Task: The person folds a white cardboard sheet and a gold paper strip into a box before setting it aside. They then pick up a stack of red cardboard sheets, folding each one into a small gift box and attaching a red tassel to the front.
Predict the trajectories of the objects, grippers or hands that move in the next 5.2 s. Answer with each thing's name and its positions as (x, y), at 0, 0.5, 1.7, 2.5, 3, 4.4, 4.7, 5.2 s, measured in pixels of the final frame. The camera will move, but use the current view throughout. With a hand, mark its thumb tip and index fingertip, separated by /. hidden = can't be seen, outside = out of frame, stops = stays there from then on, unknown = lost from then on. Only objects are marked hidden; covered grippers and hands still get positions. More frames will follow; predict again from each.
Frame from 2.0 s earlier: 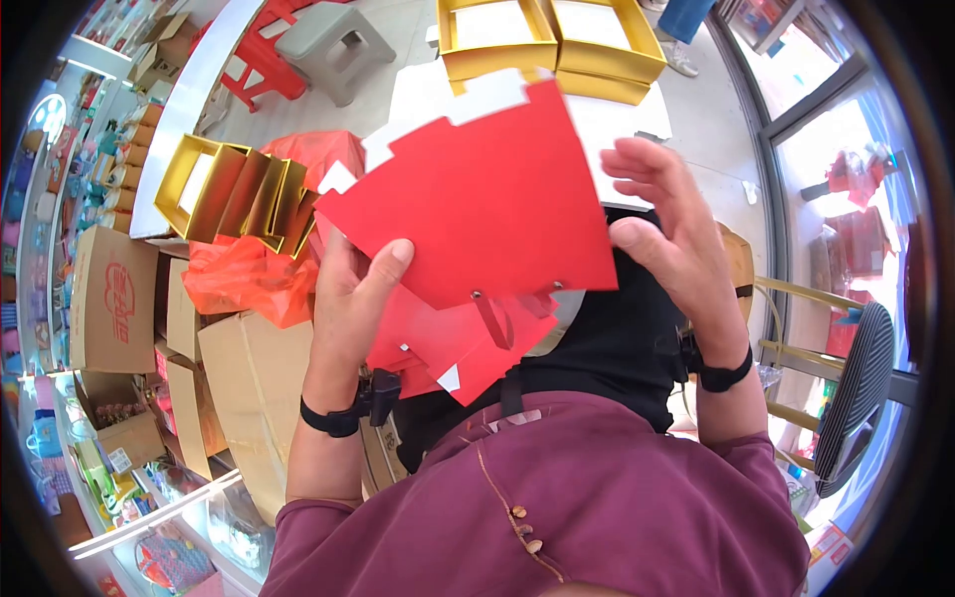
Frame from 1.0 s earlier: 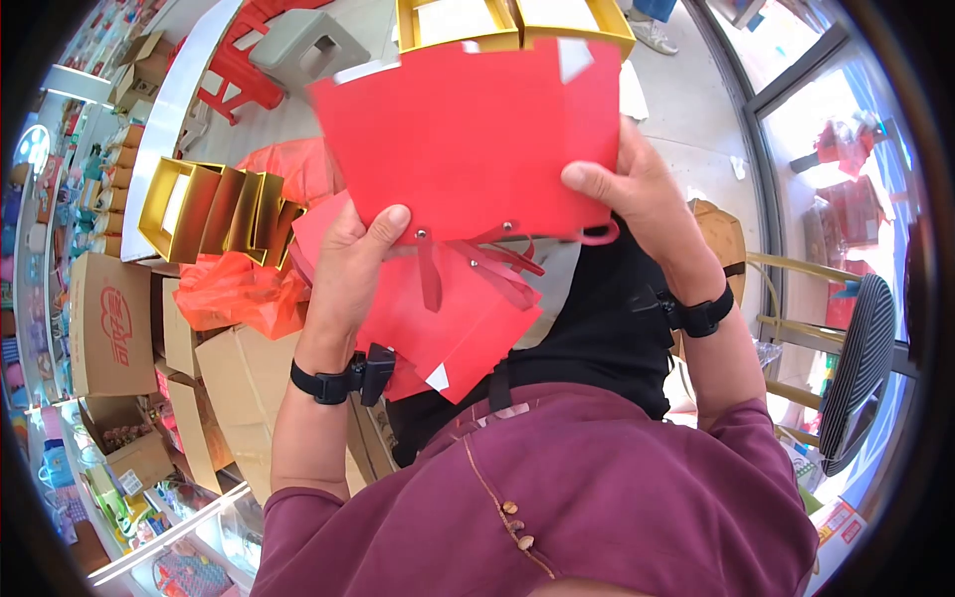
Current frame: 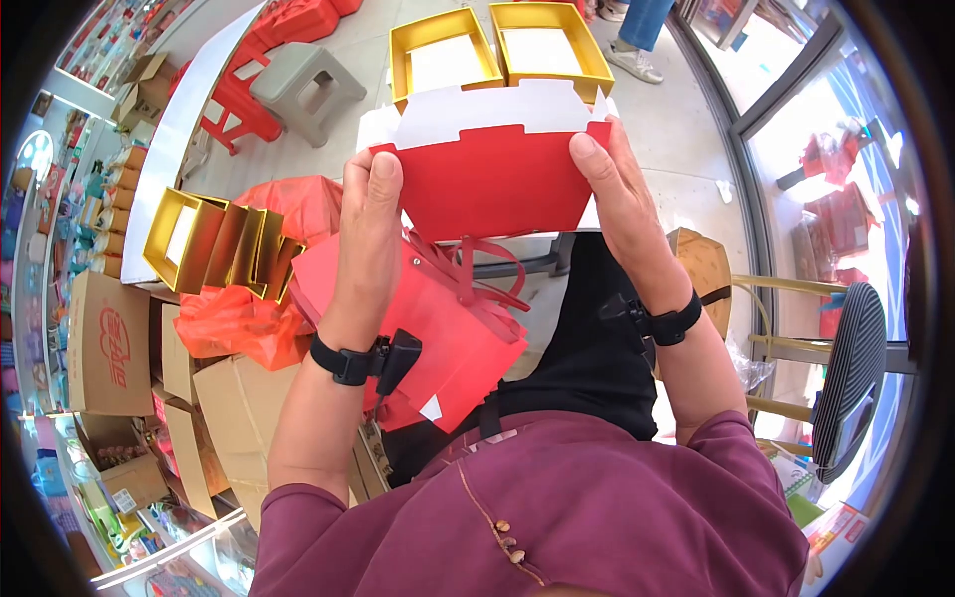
red gift box sleeve with tassel: (492, 164) (494, 168) (493, 181) (497, 183) (495, 190) (468, 168) (460, 194) (485, 211)
left hand: (379, 156)/(401, 137) (415, 161)/(402, 122) (417, 149)/(417, 118) (426, 168)/(439, 146) (432, 176)/(448, 152) (452, 280)/(445, 229) (341, 270)/(314, 235) (191, 271)/(177, 267)
right hand: (582, 130)/(570, 116) (569, 129)/(562, 105) (556, 136)/(529, 120) (571, 147)/(548, 136) (565, 166)/(542, 144) (527, 205)/(478, 183) (515, 196)/(484, 187) (542, 175)/(495, 183)

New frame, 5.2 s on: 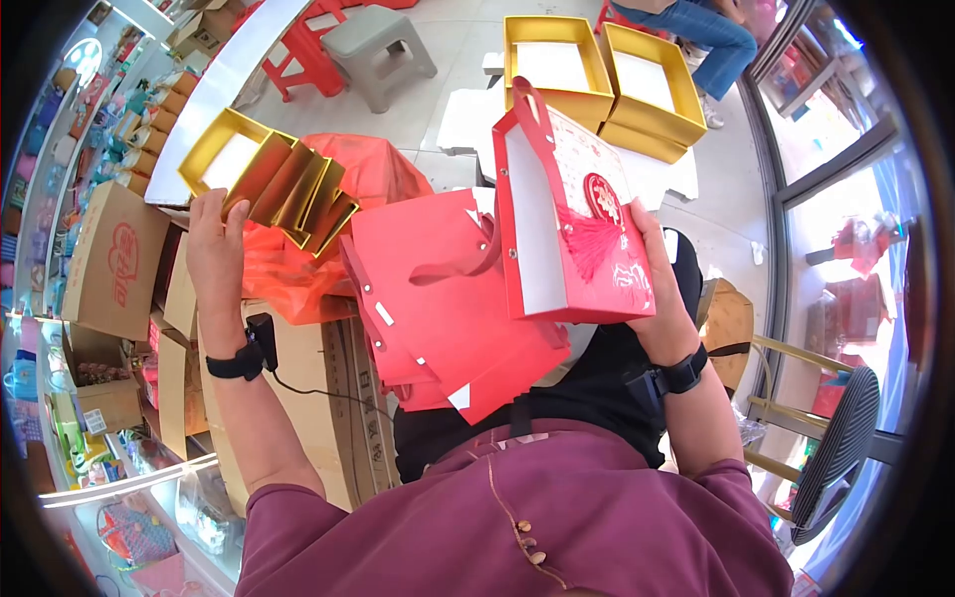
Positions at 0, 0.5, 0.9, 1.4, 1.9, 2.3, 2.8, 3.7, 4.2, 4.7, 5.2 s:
red gift box sleeve with tassel: (575, 216) (595, 206) (606, 211) (608, 229) (584, 242) (571, 252) (638, 226) (624, 216) stops
gold box tray: (231, 161) (432, 228) (474, 271) (482, 231) (486, 238) hidden hidden hidden hidden hidden hidden
left hand: (241, 200)/(225, 191) (390, 341)/(379, 315) (411, 376)/(407, 361) (436, 325)/(440, 306) (453, 305)/(431, 237) (516, 291)/(509, 249) (566, 289)/(559, 248) (631, 276)/(624, 270) (561, 279)/(564, 272) (404, 264)/(392, 248) (412, 272)/(390, 265)
right hand: (638, 198)/(589, 193) (655, 187)/(615, 186) (663, 186)/(625, 183) (657, 205)/(613, 207) (644, 217)/(604, 225) (637, 227)/(595, 242) (688, 206)/(663, 218) (668, 200)/(660, 178) (654, 242)/(634, 216) (641, 426)/(590, 411) (518, 253)/(503, 241)

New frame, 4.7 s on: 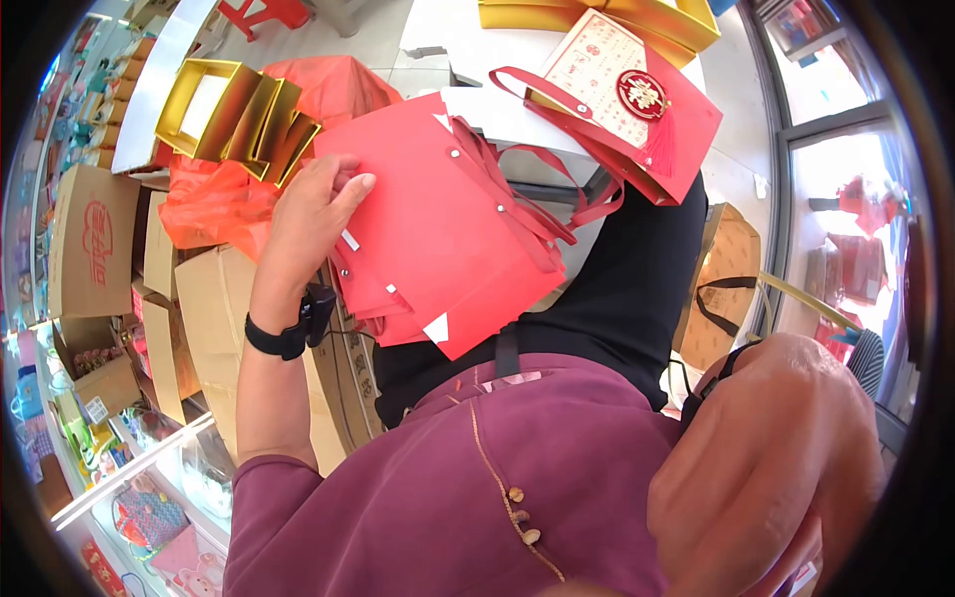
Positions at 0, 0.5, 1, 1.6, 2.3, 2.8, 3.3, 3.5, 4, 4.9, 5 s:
red gift box sleeve with tassel: (440, 224) (429, 226) (426, 229) (419, 232) (429, 92) (422, 146) (398, 177) (401, 183) (358, 178) (362, 192) (362, 194)
left hand: (365, 179)/(352, 164) (375, 187)/(350, 182) (373, 183)/(348, 189) (354, 169)/(366, 172) (347, 208)/(337, 176) (368, 193)/(385, 172) (327, 217)/(341, 190) (324, 222)/(340, 198) (308, 241)/(299, 189) (293, 213)/(278, 178) (289, 213)/(277, 179)
right hand: (666, 384)/(597, 359) (497, 154)/(479, 144) (474, 156)/(463, 165) (465, 185)/(472, 192) (523, 128)/(489, 92) (445, 256)/(424, 238) (506, 206)/(512, 145) (494, 191)/(490, 150) (444, 174)/(455, 107) (455, 143)/(429, 125) (472, 126)/(425, 124)

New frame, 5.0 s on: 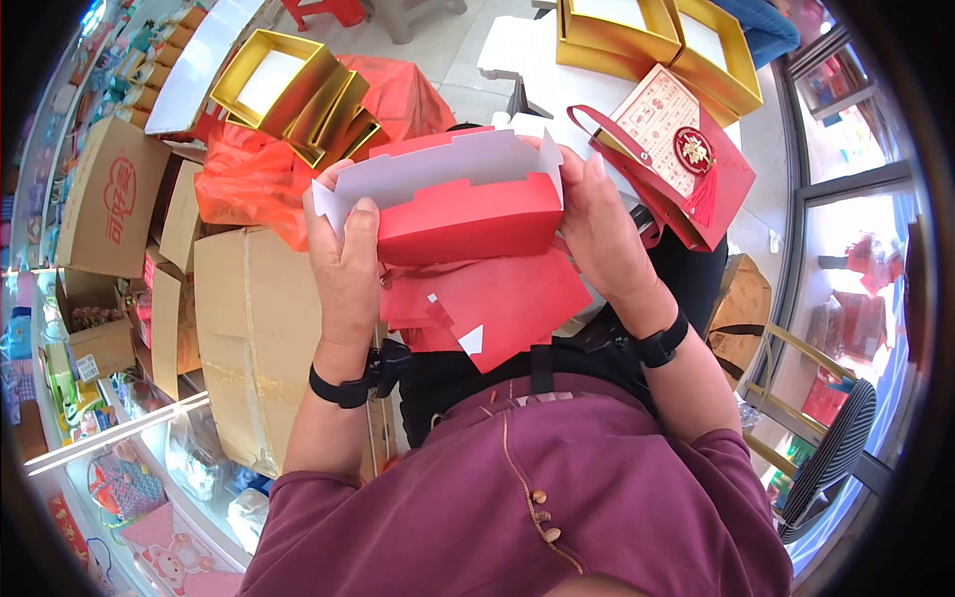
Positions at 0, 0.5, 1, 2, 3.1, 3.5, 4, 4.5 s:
red gift box sleeve with tassel: (448, 199) (456, 208) (461, 207) (456, 218) stops
left hand: (365, 202)/(353, 167) (370, 197)/(368, 147) (379, 185)/(382, 151) (386, 198)/(396, 187) (412, 196)/(404, 203) (398, 187)/(402, 184) (436, 201)/(395, 163) (441, 269)/(401, 177)
right hand: (570, 157)/(518, 145) (523, 183)/(504, 163) (524, 183)/(511, 164) (507, 186)/(496, 175) (496, 192)/(500, 186) (496, 188)/(501, 181) (492, 185)/(505, 167) (506, 145)/(517, 182)

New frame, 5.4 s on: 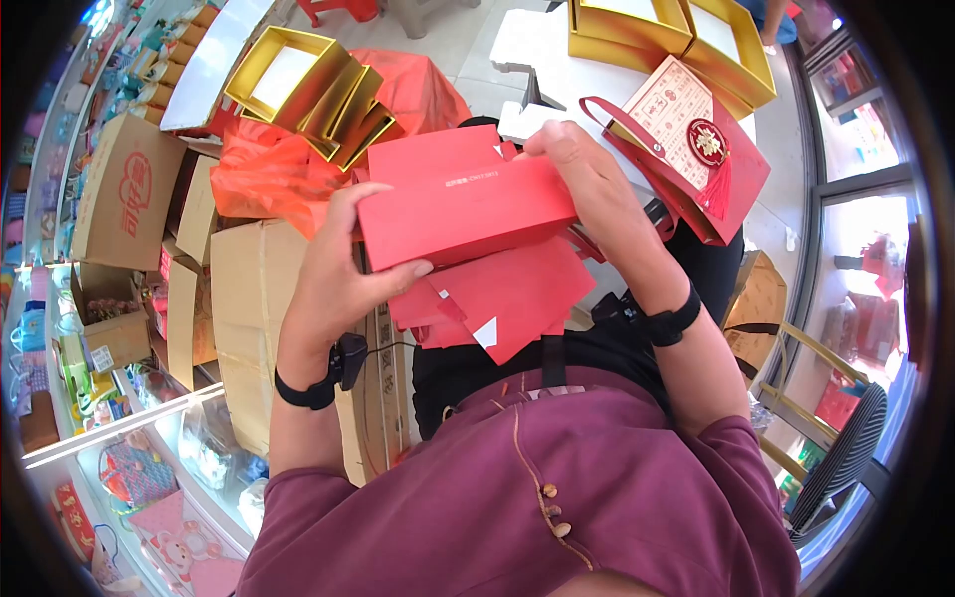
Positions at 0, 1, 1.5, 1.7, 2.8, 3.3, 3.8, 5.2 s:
red gift box sleeve with tassel: (691, 146) (691, 146) (691, 146) (691, 146) (691, 146) (691, 146) hidden (513, 298)
red gift box sleeve with tassel: (466, 209) (540, 162) (620, 148) (648, 139) (610, 182) (638, 205) (720, 152) (447, 180)
gold box tray: (284, 76) (280, 74) (339, 80) (419, 166) (476, 165) hidden hidden hidden
left hand: (424, 271)/(382, 181) (298, 117)/(280, 96) (306, 201)/(286, 197) (384, 312)/(342, 277) (396, 227)/(410, 144) (558, 162)/(535, 157) (655, 134)/(628, 135) (312, 192)/(354, 174)
right hand: (549, 122)/(538, 155) (605, 155)/(557, 144) (714, 126)/(663, 112) (733, 123)/(689, 115) (694, 147)/(652, 148) (721, 161)/(677, 171) (807, 196)/(771, 164) (605, 162)/(563, 147)

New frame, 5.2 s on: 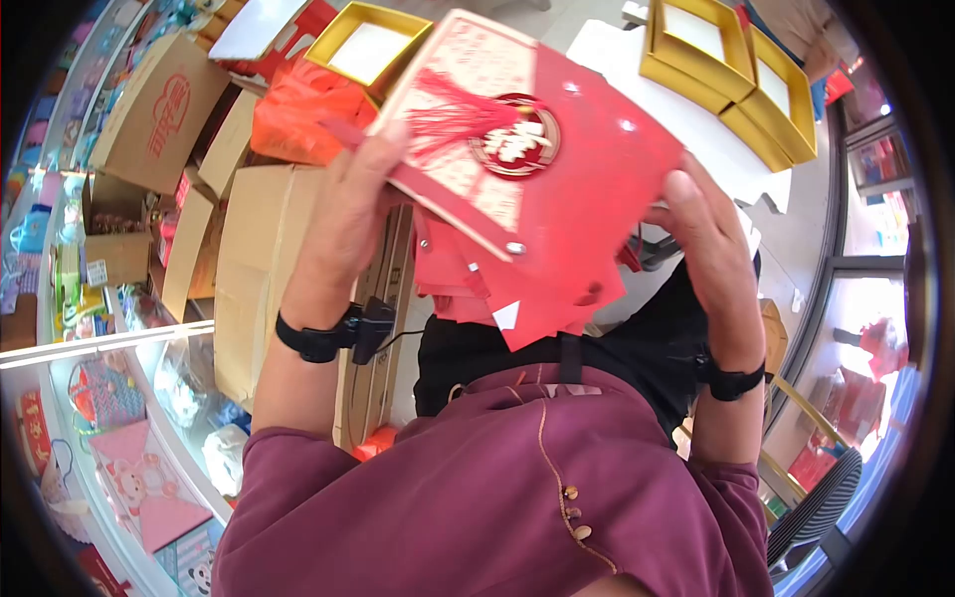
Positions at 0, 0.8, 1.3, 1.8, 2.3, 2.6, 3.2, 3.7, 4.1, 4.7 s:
red gift box sleeve with tassel: (560, 276) (335, 292) (323, 268) (323, 268) hidden hidden hidden hidden hidden hidden
red gift box sleeve with tassel: (525, 149) (289, 264) (291, 246) stops
flat red gift box sleeve: (522, 306) (522, 306) (522, 306) (522, 306) (524, 232) (534, 219) (531, 235) (532, 236) (532, 237) (531, 243)
left hand: (392, 124)/(428, 124) (240, 260)/(262, 249) (253, 258)/(241, 258) (452, 193)/(445, 183) (483, 183)/(455, 176) (491, 146)/(493, 152) (496, 147)/(496, 155) (498, 152)/(498, 158) (495, 155)/(497, 162) (502, 159)/(499, 165)
right hand: (675, 169)/(633, 149) (332, 268)/(357, 236) (435, 198)/(428, 178) (601, 230)/(605, 227) (607, 251)/(616, 247) (626, 199)/(621, 188) (615, 183)/(611, 188) (609, 196)/(608, 193) (609, 196)/(608, 194) (602, 208)/(597, 224)

